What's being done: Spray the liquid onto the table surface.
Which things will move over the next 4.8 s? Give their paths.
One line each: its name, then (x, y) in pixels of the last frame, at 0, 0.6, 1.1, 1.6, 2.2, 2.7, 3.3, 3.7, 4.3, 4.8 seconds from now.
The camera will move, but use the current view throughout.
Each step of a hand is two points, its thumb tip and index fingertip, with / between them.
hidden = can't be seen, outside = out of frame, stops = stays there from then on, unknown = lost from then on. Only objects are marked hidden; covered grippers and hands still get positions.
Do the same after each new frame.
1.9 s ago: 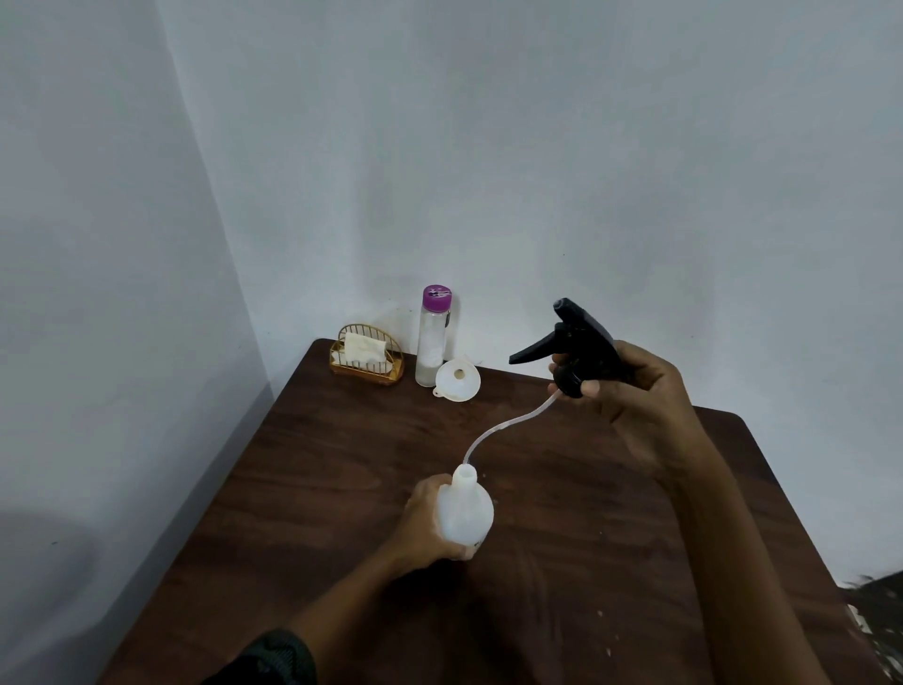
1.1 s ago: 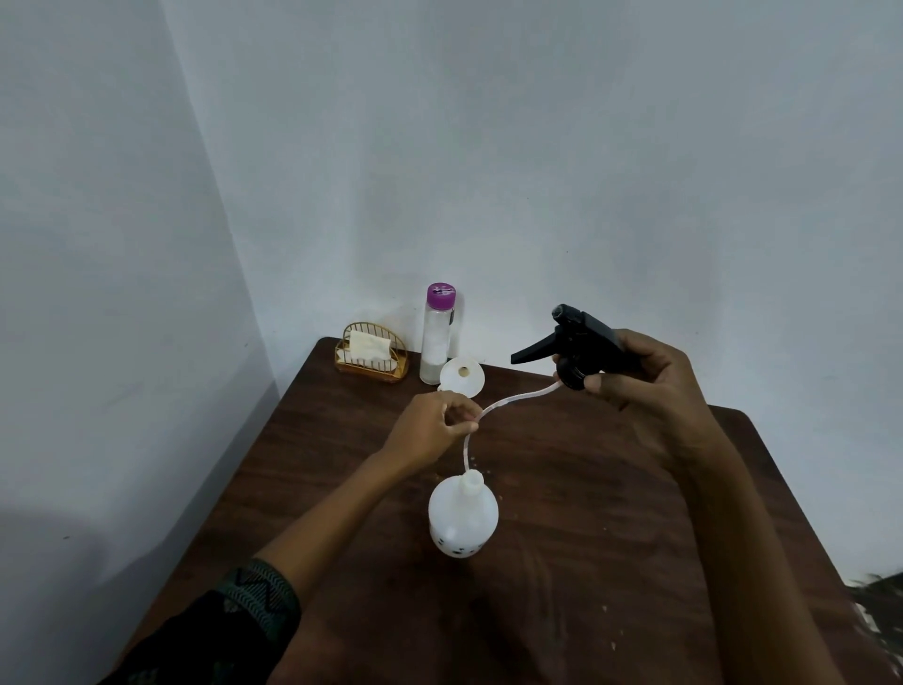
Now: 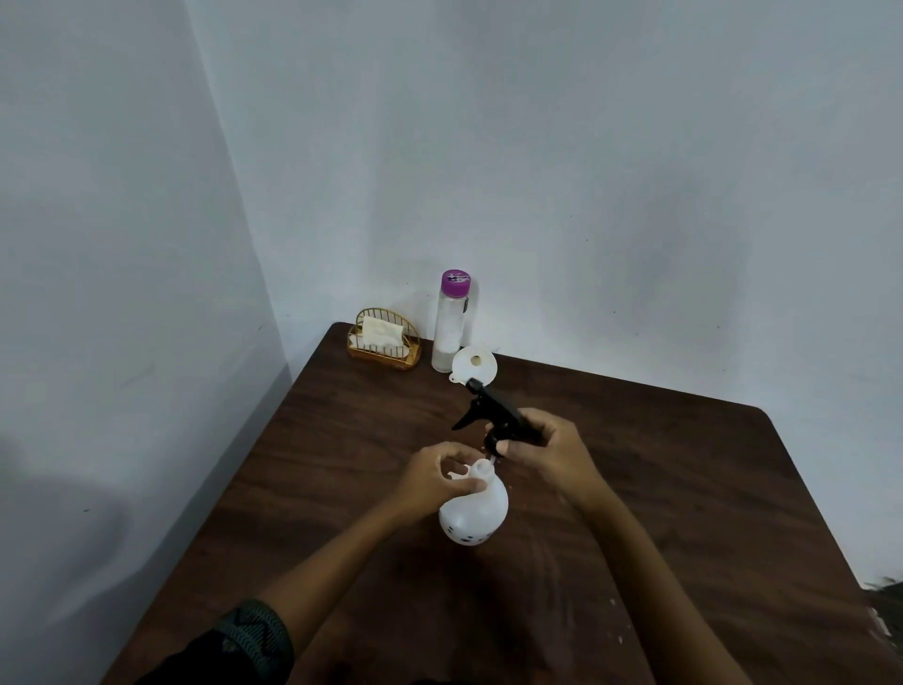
white plastic spray bottle: (474, 508) (476, 514) (474, 520) (474, 520) (473, 520) (474, 522) (479, 521) (479, 522) (479, 524) (504, 553)
black trigger spray head with tube: (498, 415) (477, 443) (492, 444) (491, 445) (489, 446) (490, 449) (495, 453) (495, 454) (499, 455) (544, 461)
left hand: (486, 484)/(483, 460) (482, 478)/(477, 458) (480, 480)/(479, 457) (480, 478)/(480, 463) (484, 482)/(482, 463) (485, 485)/(483, 468) (494, 485)/(482, 469) (492, 487)/(482, 470) (493, 487)/(483, 472) (523, 504)/(515, 465)
right hand: (496, 447)/(492, 425) (475, 474)/(476, 454) (459, 474)/(490, 468) (465, 474)/(492, 470) (460, 479)/(486, 458) (462, 481)/(488, 456) (476, 482)/(484, 466) (477, 485)/(482, 463) (470, 481)/(488, 473) (512, 460)/(517, 449)

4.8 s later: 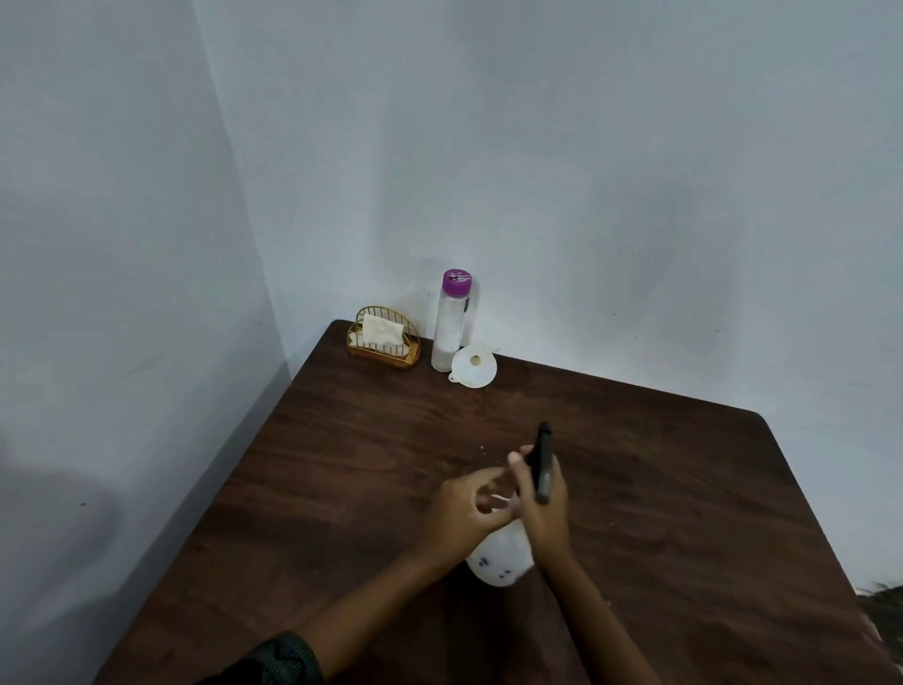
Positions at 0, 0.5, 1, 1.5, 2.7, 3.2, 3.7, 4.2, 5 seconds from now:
white plastic spray bottle: (501, 552) (606, 647) (615, 649) (625, 634) (644, 612) (635, 607) (636, 610) (623, 619) (577, 615)
black trigger spray head with tube: (542, 462) (591, 523) (599, 526) (591, 512) (596, 491) (602, 488) (594, 492) (569, 502) (568, 487)
left hand: (520, 504)/(513, 465) (397, 487)/(398, 465) (415, 530)/(393, 472) (414, 532)/(394, 473) (418, 532)/(394, 473) (421, 534)/(393, 472) (422, 534)/(393, 472) (421, 535)/(393, 470) (517, 483)/(534, 480)
right hand: (510, 460)/(516, 450) (582, 497)/(561, 510) (581, 506)/(571, 536) (564, 503)/(557, 518) (570, 484)/(570, 504) (581, 476)/(573, 495) (571, 478)/(568, 506) (542, 486)/(543, 515) (550, 472)/(524, 493)

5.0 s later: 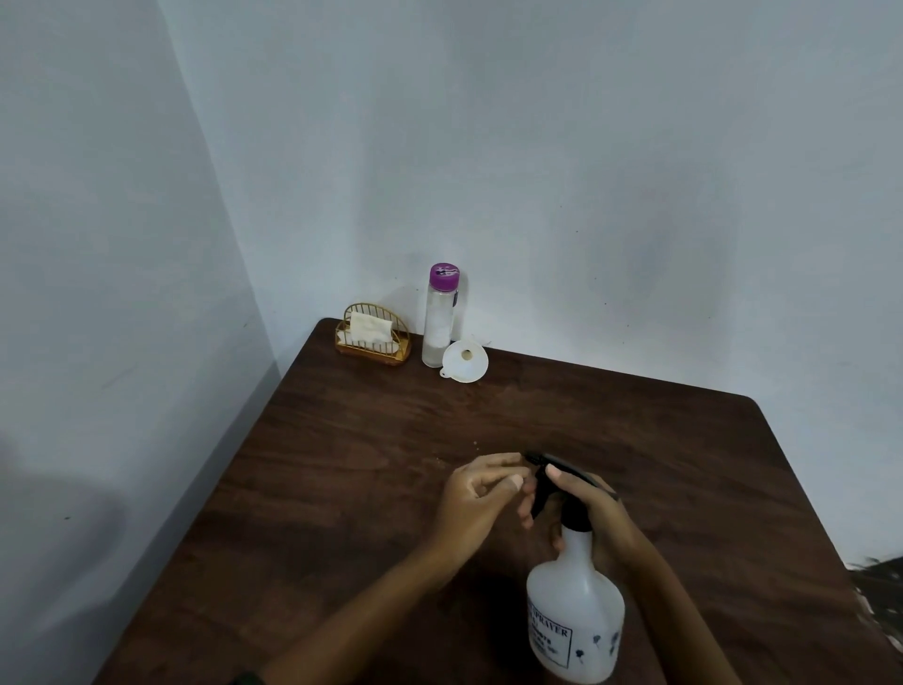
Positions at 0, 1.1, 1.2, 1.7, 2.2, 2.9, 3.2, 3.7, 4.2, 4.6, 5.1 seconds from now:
white plastic spray bottle: (574, 612) (586, 614) (606, 619) (619, 626) (628, 622) (608, 614) (593, 608) (550, 574) (536, 545) (614, 579) (624, 603)
black trigger spray head with tube: (563, 483) (556, 489) (559, 496) (573, 500) (597, 494) (594, 489) (597, 483) (603, 465) (608, 460) (588, 471) (575, 484)
left hand: (512, 481)/(528, 477) (517, 474)/(513, 437) (477, 469)/(465, 432) (415, 542)/(386, 469) (405, 553)/(384, 471) stops
right hand: (544, 469)/(518, 490) (533, 470)/(516, 499) (542, 467)/(529, 510) (562, 471)/(554, 510) (586, 467)/(573, 501) (588, 463)/(565, 492) (570, 468)/(560, 485) (580, 459)/(573, 452) (584, 447)/(577, 443) (578, 445)/(561, 467) (557, 459)/(557, 495)

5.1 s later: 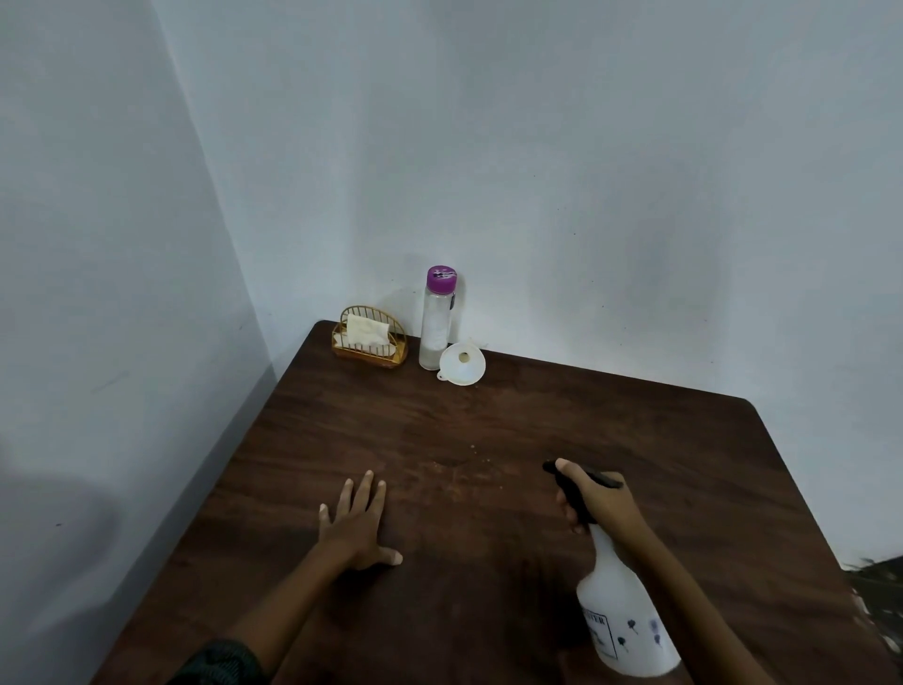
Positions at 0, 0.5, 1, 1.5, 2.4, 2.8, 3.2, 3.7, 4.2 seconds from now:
white plastic spray bottle: (624, 610) (594, 611) (572, 618) (566, 624) (582, 615) (547, 567) (524, 532) (531, 563) (579, 618)
black trigger spray head with tube: (573, 489) (565, 481) (542, 486) (528, 494) (560, 484) (558, 455) (544, 424) (553, 443) (559, 495)
left hand: (402, 556)/(380, 475) (474, 480)/(471, 460) (512, 437)/(508, 479) (503, 440)/(513, 436) (458, 494)/(468, 490) (500, 553)/(504, 498) (538, 574)/(519, 486) (534, 591)/(528, 521) (435, 576)/(431, 489)
right hand: (556, 463)/(555, 499) (559, 447)/(532, 495) (536, 445)/(497, 494) (526, 456)/(488, 496) (551, 456)/(540, 492) (556, 429)/(531, 460) (535, 409)/(518, 409) (532, 451)/(517, 442) (543, 470)/(536, 504)

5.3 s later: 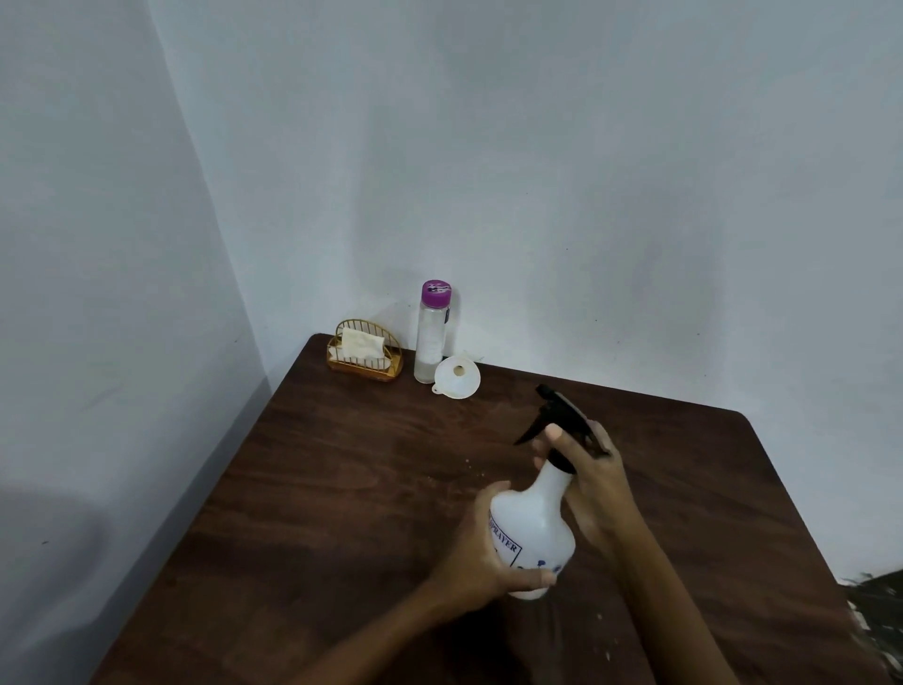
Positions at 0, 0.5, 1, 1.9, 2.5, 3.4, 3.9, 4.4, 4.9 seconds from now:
white plastic spray bottle: (532, 531) (536, 546) (529, 514) (517, 504) (469, 520) (442, 530) stops
black trigger spray head with tube: (563, 421) (569, 408) (564, 366) (605, 309) (607, 324) (528, 335) (525, 329) (548, 302) (525, 303)
left hand: (555, 580)/(511, 484) (528, 570)/(531, 498) (529, 539)/(530, 479) (515, 531)/(516, 466) (479, 564)/(469, 476) (472, 496)/(443, 441) (454, 464)/(464, 449) (453, 447)/(459, 434) (452, 463)/(458, 450)
right hand: (543, 434)/(548, 422) (580, 425)/(543, 409) (569, 406)/(562, 372) (612, 350)/(616, 310) (603, 365)/(604, 318) (530, 384)/(528, 333) (532, 379)/(529, 325) (551, 356)/(553, 290) (541, 345)/(539, 286)

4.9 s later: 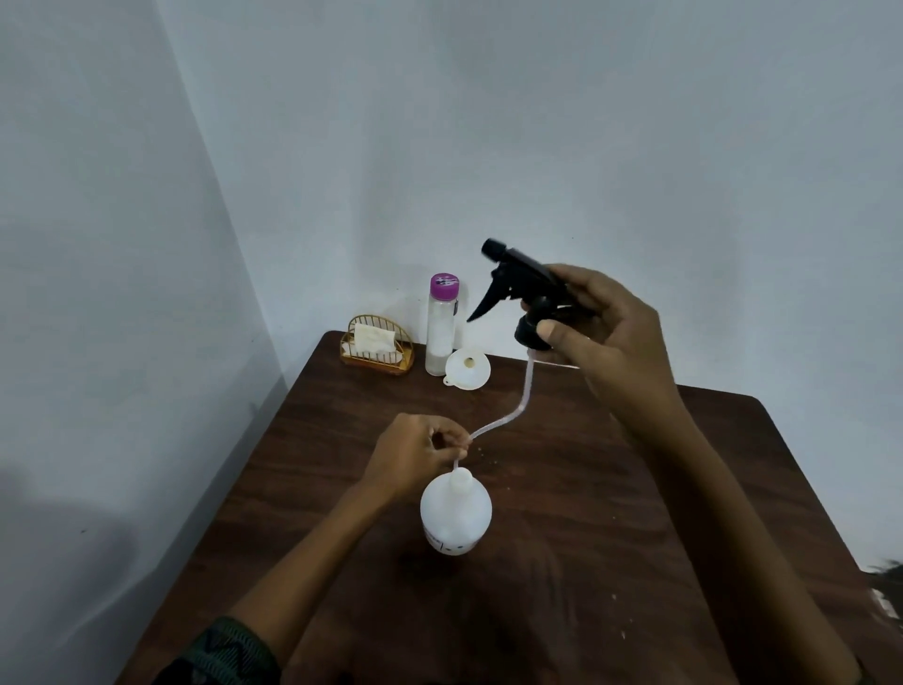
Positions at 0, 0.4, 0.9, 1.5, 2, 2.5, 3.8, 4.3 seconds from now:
white plastic spray bottle: (456, 513) (458, 513) (459, 514) (457, 526) (455, 529) (454, 530) (622, 629) (615, 616)
black trigger spray head with tube: (529, 285) (510, 321) (477, 400) (464, 454) (471, 454) (471, 458) (564, 510) (563, 500)
left hand: (465, 449)/(470, 436) (469, 471)/(469, 464) (470, 488)/(468, 464) (467, 492)/(460, 461) (462, 490)/(461, 464) (465, 491)/(461, 472) (428, 493)/(433, 478) (434, 529)/(428, 481)
right hand: (546, 326)/(542, 269) (522, 359)/(519, 304) (486, 432)/(484, 391) (465, 481)/(462, 460) (440, 476)/(467, 470) (441, 479)/(469, 473) (549, 477)/(544, 519) (550, 472)/(547, 510)

